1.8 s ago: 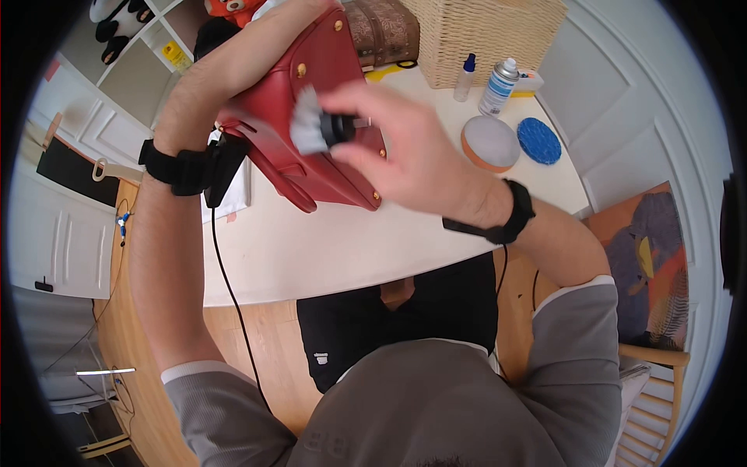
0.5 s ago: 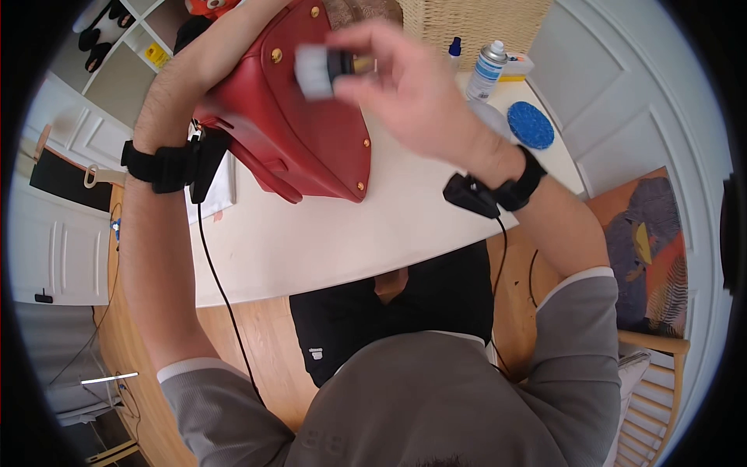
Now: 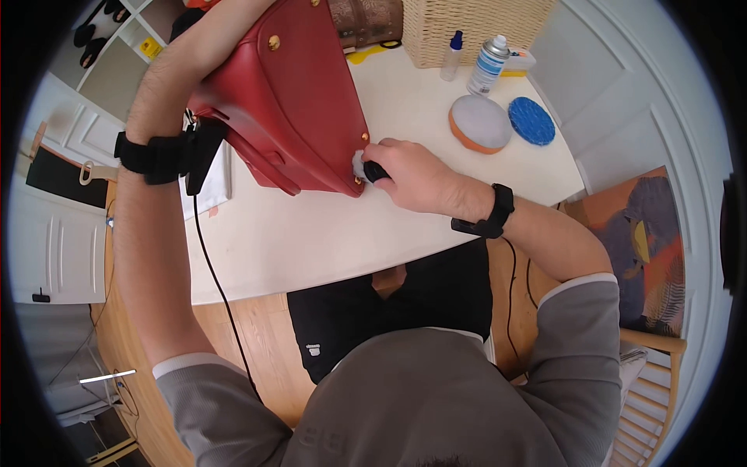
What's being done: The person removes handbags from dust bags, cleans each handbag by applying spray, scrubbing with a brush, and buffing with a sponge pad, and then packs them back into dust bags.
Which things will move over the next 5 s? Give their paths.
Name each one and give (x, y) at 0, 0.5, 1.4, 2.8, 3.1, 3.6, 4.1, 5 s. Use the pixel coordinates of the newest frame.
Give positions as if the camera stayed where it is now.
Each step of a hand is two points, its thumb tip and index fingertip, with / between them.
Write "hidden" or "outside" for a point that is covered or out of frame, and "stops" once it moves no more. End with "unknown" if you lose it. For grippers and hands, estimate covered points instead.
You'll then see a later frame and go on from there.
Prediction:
small black brush with gray bristles: (369, 168) (371, 150) (340, 164) (339, 71) (347, 78) (358, 105) (374, 128) (416, 98)
right hand: (378, 178)/(370, 160) (377, 161)/(368, 137) (348, 180)/(335, 152) (338, 94)/(334, 58) (349, 96)/(347, 68) (359, 119)/(356, 93) (372, 145)/(365, 122) (413, 107)/(415, 89)

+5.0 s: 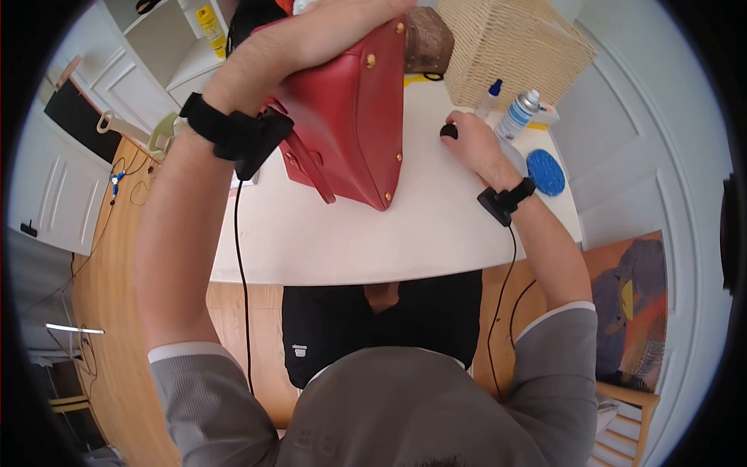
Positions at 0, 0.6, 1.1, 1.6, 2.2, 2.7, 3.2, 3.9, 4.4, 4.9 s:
red leather handbag: (344, 117) (336, 111) (369, 89) (393, 81) (353, 100) (370, 129) (347, 125) (337, 118) (341, 123) (342, 124)
small black brush with gray bristles: (448, 132) hidden hidden (473, 130) (473, 130) hidden hidden hidden hidden hidden
left hand: outside/(404, 12) outside/(390, 3) (205, 80)/(231, 75) (344, 106)/(341, 86) (333, 95)/(311, 81) (356, 117)/(339, 97) (297, 128)/(285, 76) (301, 112)/(295, 85) (302, 84)/(289, 94) (297, 91)/(297, 93)
right hand: (445, 140)/(450, 123) (391, 72)/outside (422, 60)/(405, 28) (509, 51)/(496, 35) (475, 49)/(467, 42) (386, 105)/(401, 61) (386, 108)/(399, 78) (390, 104)/(391, 73) stops

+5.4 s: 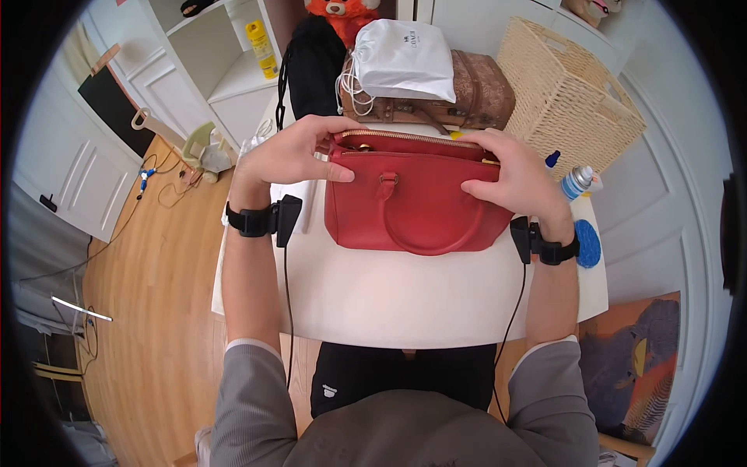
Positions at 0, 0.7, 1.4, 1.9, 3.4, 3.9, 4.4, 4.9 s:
red leather handbag: (414, 196) (422, 197) (425, 204) (425, 196) (429, 218) (413, 197) (404, 189) (405, 196)
round gray and orange sponge pad: hidden hidden hidden hidden (541, 234) (504, 192) (421, 220) (441, 165)
left hand: (346, 185)/(369, 134) (371, 178)/(375, 144) (370, 192)/(362, 141) (399, 175)/(389, 123) (416, 166)/(393, 170) (393, 126)/(376, 136) (384, 119)/(373, 130) (385, 128)/(385, 126)
right hand: (468, 184)/(465, 143) (461, 181)/(468, 141) (480, 194)/(463, 136) (464, 185)/(470, 134) (529, 252)/(549, 222) (494, 225)/(497, 164) (426, 248)/(411, 207) (441, 193)/(434, 144)

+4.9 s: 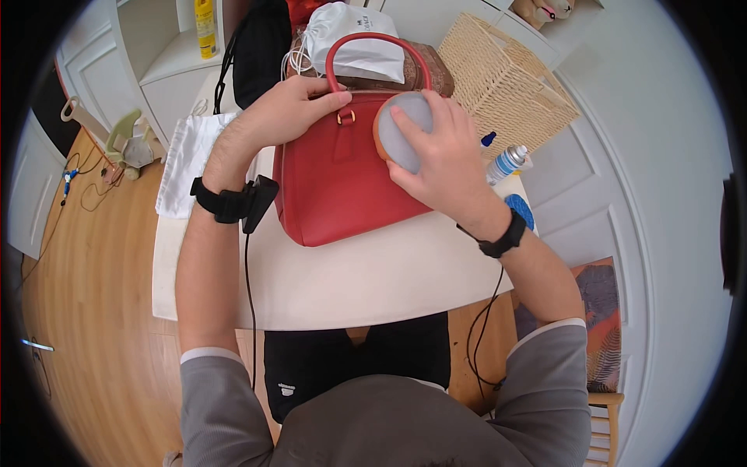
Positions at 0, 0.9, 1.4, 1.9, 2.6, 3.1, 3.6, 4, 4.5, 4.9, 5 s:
red leather handbag: (360, 166) (384, 140) (364, 167) (385, 153) (365, 163) (366, 167) (376, 167) (372, 164) (368, 167) (368, 179) (358, 177)
round gray and orange sponge pad: (407, 131) (317, 167) (400, 241) (337, 164) (478, 149) (448, 184) (367, 235) (368, 208) (469, 192) (360, 161) (376, 164)
left hand: (347, 98)/(341, 98) (350, 107)/(343, 99) (352, 127)/(350, 101) (343, 86)/(338, 97) (342, 125)/(346, 97) (338, 126)/(327, 116) (345, 134)/(333, 116) (338, 130)/(327, 117) (340, 125)/(325, 116) (336, 132)/(342, 112) (333, 132)/(339, 113)
right hand: (399, 161)/(398, 113) (318, 197)/(309, 144) (411, 270)/(389, 238) (351, 198)/(320, 162) (471, 170)/(476, 128) (444, 205)/(443, 170) (375, 268)/(359, 235) (385, 247)/(358, 214) (468, 217)/(462, 181) (371, 192)/(353, 157) (382, 200)/(366, 164)

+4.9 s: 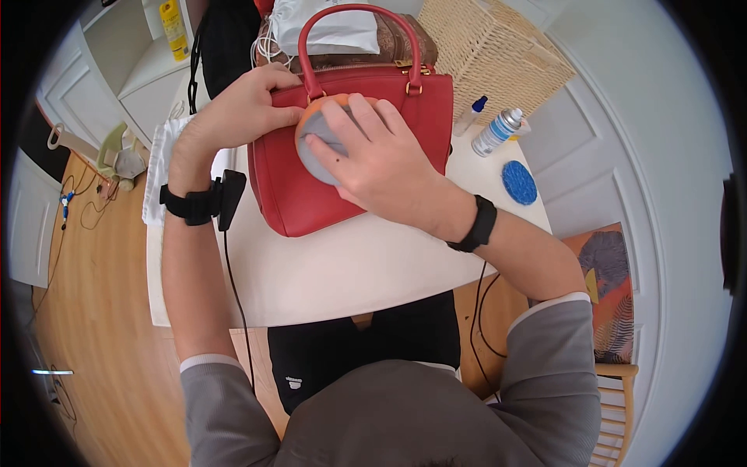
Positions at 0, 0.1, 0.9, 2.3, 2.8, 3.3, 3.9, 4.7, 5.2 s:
red leather handbag: (344, 158) (334, 156) (339, 165) (347, 157) (337, 149) (342, 161) (363, 166) (424, 156) (389, 170)
round gray and orange sponge pad: (331, 139) (350, 140) (349, 112) (443, 218) (417, 117) (440, 116) (480, 92) (514, 71) (518, 67)
left hand: (304, 112)/(309, 90) (300, 113)/(306, 92) (298, 119)/(303, 101) (295, 123)/(295, 107) (303, 125)/(306, 93) (344, 132)/(318, 98) (341, 150)/(326, 111) (407, 41)/(394, 21) outside
right hand: (349, 171)/(321, 136) (362, 178)/(338, 141) (347, 148)/(337, 97) (448, 244)/(436, 205) (406, 160)/(413, 91) (436, 158)/(436, 100) (468, 120)/(478, 79) (505, 83)/(513, 56) (513, 76)/(519, 51)

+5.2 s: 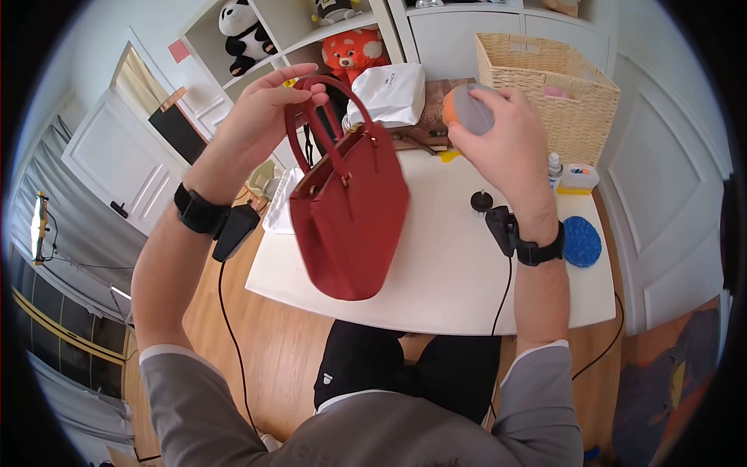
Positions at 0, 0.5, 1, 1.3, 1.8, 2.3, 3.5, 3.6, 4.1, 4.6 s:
red leather handbag: (353, 212) (385, 191) (377, 189) (371, 192) (374, 199) (373, 199) (365, 198) (366, 198) (380, 204) (371, 201)
round gray and orange sponge pad: (470, 111) (473, 110) (459, 117) (436, 134) (423, 144) (416, 146) (416, 146) (416, 146) (442, 125) (422, 142)
left hand: (304, 88)/(315, 69) (352, 112)/(359, 88) (340, 124)/(349, 86) (317, 147)/(314, 118) (327, 155)/(335, 161) (312, 198)/(331, 175) (308, 167)/(333, 153) (317, 172)/(336, 162) (329, 157)/(331, 168) (337, 152)/(347, 160)
right hand: (458, 123)/(475, 94) (464, 125)/(481, 96) (448, 132)/(465, 104) (425, 150)/(439, 119) (413, 162)/(424, 131) (407, 166)/(416, 136) (404, 163)/(415, 139) (405, 163)/(415, 138) (427, 140)/(443, 107) (412, 167)/(409, 126)

